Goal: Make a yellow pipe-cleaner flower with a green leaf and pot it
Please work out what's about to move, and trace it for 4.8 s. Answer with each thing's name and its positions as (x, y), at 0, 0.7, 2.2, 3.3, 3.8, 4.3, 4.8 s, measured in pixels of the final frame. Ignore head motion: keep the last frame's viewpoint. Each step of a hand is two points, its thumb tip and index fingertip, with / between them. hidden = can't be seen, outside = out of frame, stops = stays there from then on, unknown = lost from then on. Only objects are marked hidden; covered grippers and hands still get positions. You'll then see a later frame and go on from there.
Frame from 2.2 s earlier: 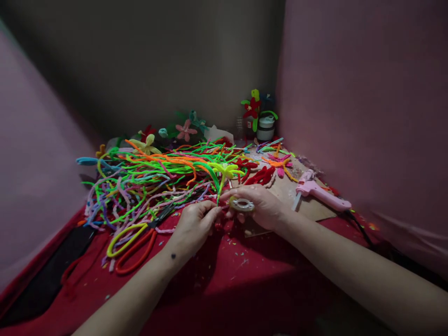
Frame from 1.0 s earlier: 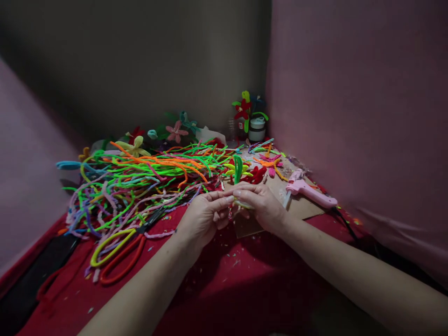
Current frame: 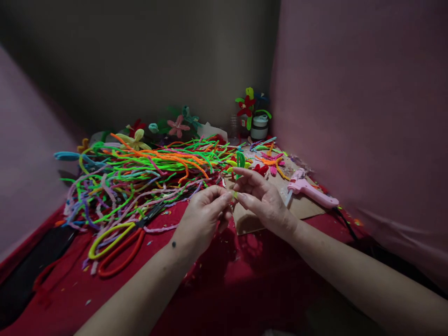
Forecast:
yellow pipe-cleaner flower with green leaf: (239, 165) (239, 165) (236, 168) (229, 164) (228, 164) (252, 116) (253, 136)
left hand: (236, 193)/(228, 203) (233, 195)/(227, 206) (233, 192)/(230, 194) (232, 187)/(228, 178) (220, 180)/(214, 180) (225, 185)/(222, 185) (237, 199)/(236, 197)
right hand: (237, 196)/(234, 172) (236, 202)/(236, 170) (243, 211)/(243, 200) (225, 198)/(220, 204) (217, 194)/(217, 201) (254, 134)/(253, 139) (258, 143)/(258, 143)

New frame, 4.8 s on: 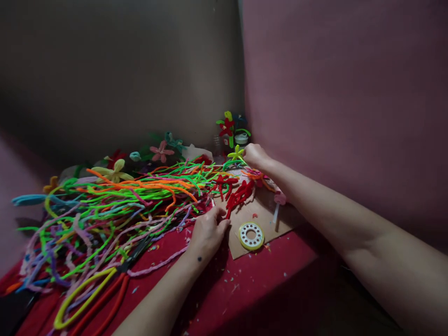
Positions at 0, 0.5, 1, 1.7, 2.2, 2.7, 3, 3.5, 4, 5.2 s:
bunch of red pipe-cleaner pieces: (239, 196) (242, 200) (243, 204) (246, 198) (247, 200) (250, 196) (248, 195) stops
left hand: (229, 220)/(228, 218) (221, 209)/(216, 207) (226, 210)/(221, 208) (227, 213)/(225, 211) (231, 212)/(228, 211) (233, 205)/(233, 205) (236, 204)/(236, 204) (189, 207)/(189, 208) (161, 219)/(161, 221) (167, 188)/(164, 190)
right hand: (243, 161)/(243, 161) (245, 195)/(238, 200) (242, 195)/(239, 201) (250, 189)/(238, 189) (249, 194)/(241, 197) (251, 190)/(245, 194) (254, 188)/(245, 189) (255, 172)/(248, 170) (249, 175)/(243, 175) (244, 182)/(239, 182)

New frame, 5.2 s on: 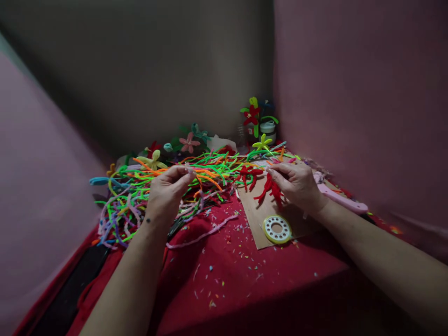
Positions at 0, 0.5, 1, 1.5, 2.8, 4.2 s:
thin wire with pale pink fuzzy tip: (195, 177) (216, 184) (211, 185) (222, 188) (219, 193) hidden
left hand: (195, 175)/(193, 177) (219, 179)/(213, 183) (216, 181)/(215, 187) (226, 188)/(220, 195) (228, 194)/(225, 205) (210, 221)/(211, 226)
right hand: (270, 172)/(265, 172) (221, 195)/(223, 200) (222, 201)/(223, 211) (221, 211)/(224, 219) (218, 215)/(222, 220) (273, 190)/(266, 186)

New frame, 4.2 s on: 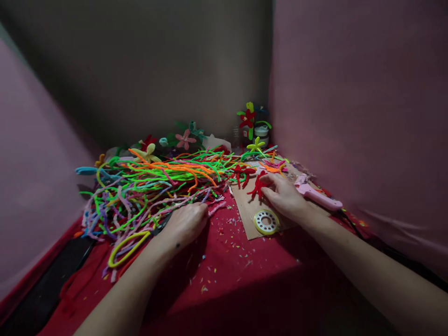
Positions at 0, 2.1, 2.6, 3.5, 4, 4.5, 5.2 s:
black smartphone: (59, 278) (59, 278) (146, 237) (216, 204) (227, 194) (217, 191) (213, 190)
right hand: (263, 188)/(258, 184) (195, 241)/(197, 239) (182, 252)/(177, 252) (225, 186)/(216, 186) (236, 169)/(225, 180) (227, 190)/(225, 187) (232, 193)/(220, 180)

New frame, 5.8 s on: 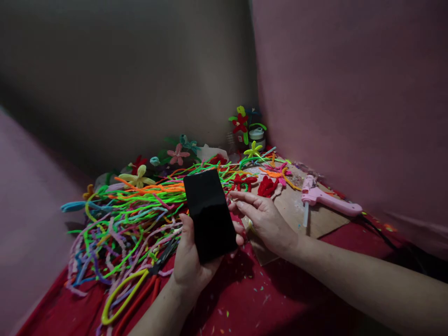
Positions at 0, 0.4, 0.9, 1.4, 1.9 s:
left hand: (189, 213)/(231, 210) (190, 212)/(217, 206) (186, 212)/(215, 200) stops
right hand: (234, 203)/(228, 195) (229, 223)/(220, 195) (225, 230)/(222, 196) (228, 234)/(223, 196) (228, 238)/(222, 196)

